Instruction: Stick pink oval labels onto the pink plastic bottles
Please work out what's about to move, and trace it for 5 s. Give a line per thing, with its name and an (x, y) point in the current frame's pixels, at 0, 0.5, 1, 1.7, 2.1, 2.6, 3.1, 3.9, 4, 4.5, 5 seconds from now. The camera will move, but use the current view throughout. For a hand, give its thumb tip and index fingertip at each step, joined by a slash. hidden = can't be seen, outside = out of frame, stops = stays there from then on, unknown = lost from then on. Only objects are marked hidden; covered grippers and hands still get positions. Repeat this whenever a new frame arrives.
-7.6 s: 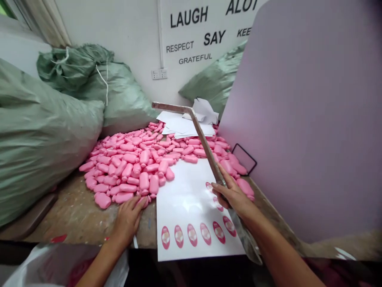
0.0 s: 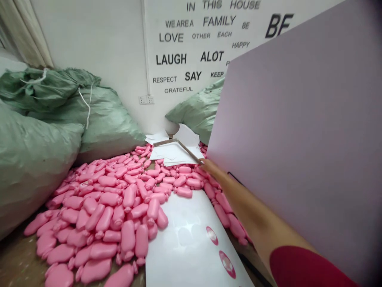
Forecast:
pink plastic bottle: (121, 277) (121, 277) (121, 277) outside (154, 267) outside (162, 286) (162, 284) stops

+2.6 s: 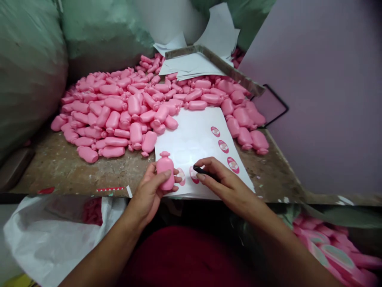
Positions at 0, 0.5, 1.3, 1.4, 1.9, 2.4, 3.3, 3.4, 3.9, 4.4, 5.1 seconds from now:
small black picking tool: (202, 171) (194, 170) (191, 168) (191, 169) (190, 170) (193, 170) hidden hidden hidden hidden (204, 158)
pink plastic bottle: (165, 171) (166, 160) (166, 159) (166, 160) (166, 160) (165, 160) (178, 173) (178, 173) (178, 173) (178, 171) (78, 208)
left hand: (173, 168)/(167, 161) (172, 156)/(165, 149) (172, 154)/(165, 149) (172, 153)/(165, 149) (173, 155)/(166, 151) (169, 154)/(164, 149) (169, 149)/(184, 156) (166, 148)/(184, 156) (164, 149)/(184, 155) (186, 169)/(184, 154) (92, 204)/(92, 189)
right hand: (199, 172)/(196, 169) (191, 171)/(185, 165) (189, 167)/(188, 169) (190, 168)/(188, 169) (188, 169)/(188, 172) (189, 169)/(189, 170) (182, 165)/(193, 174) (182, 166)/(193, 175) (183, 165)/(193, 174) (188, 162)/(199, 171) (198, 157)/(202, 164)

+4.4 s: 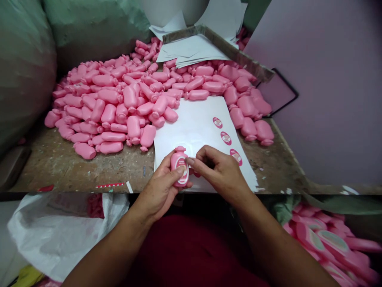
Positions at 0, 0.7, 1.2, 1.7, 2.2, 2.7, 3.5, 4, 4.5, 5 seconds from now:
small black picking tool: hidden (206, 153) (192, 157) (189, 149) (179, 168) (179, 166) (179, 166) (178, 166) (182, 167) (187, 162)
pink plastic bottle: (179, 167) (77, 207) hidden hidden hidden hidden hidden hidden hidden hidden
pink plastic bottle: (147, 136) (147, 136) (138, 126) (164, 168) (145, 156) (151, 154) stops
left hand: (187, 164)/(185, 149) (92, 202)/(92, 187) (154, 138)/(162, 130) (170, 170)/(168, 155) (151, 147)/(150, 144) (158, 146)/(154, 143) (158, 146)/(154, 144) (158, 147)/(155, 144) (154, 146)/(153, 144) (159, 148)/(156, 143)
right hand: (189, 157)/(201, 166) (199, 151)/(204, 158) (185, 159)/(186, 160) (184, 157)/(184, 155) (180, 166)/(176, 167) (178, 165)/(177, 169) (178, 165)/(178, 169) (176, 164)/(176, 169) (177, 165)/(179, 169) (172, 162)/(185, 170)

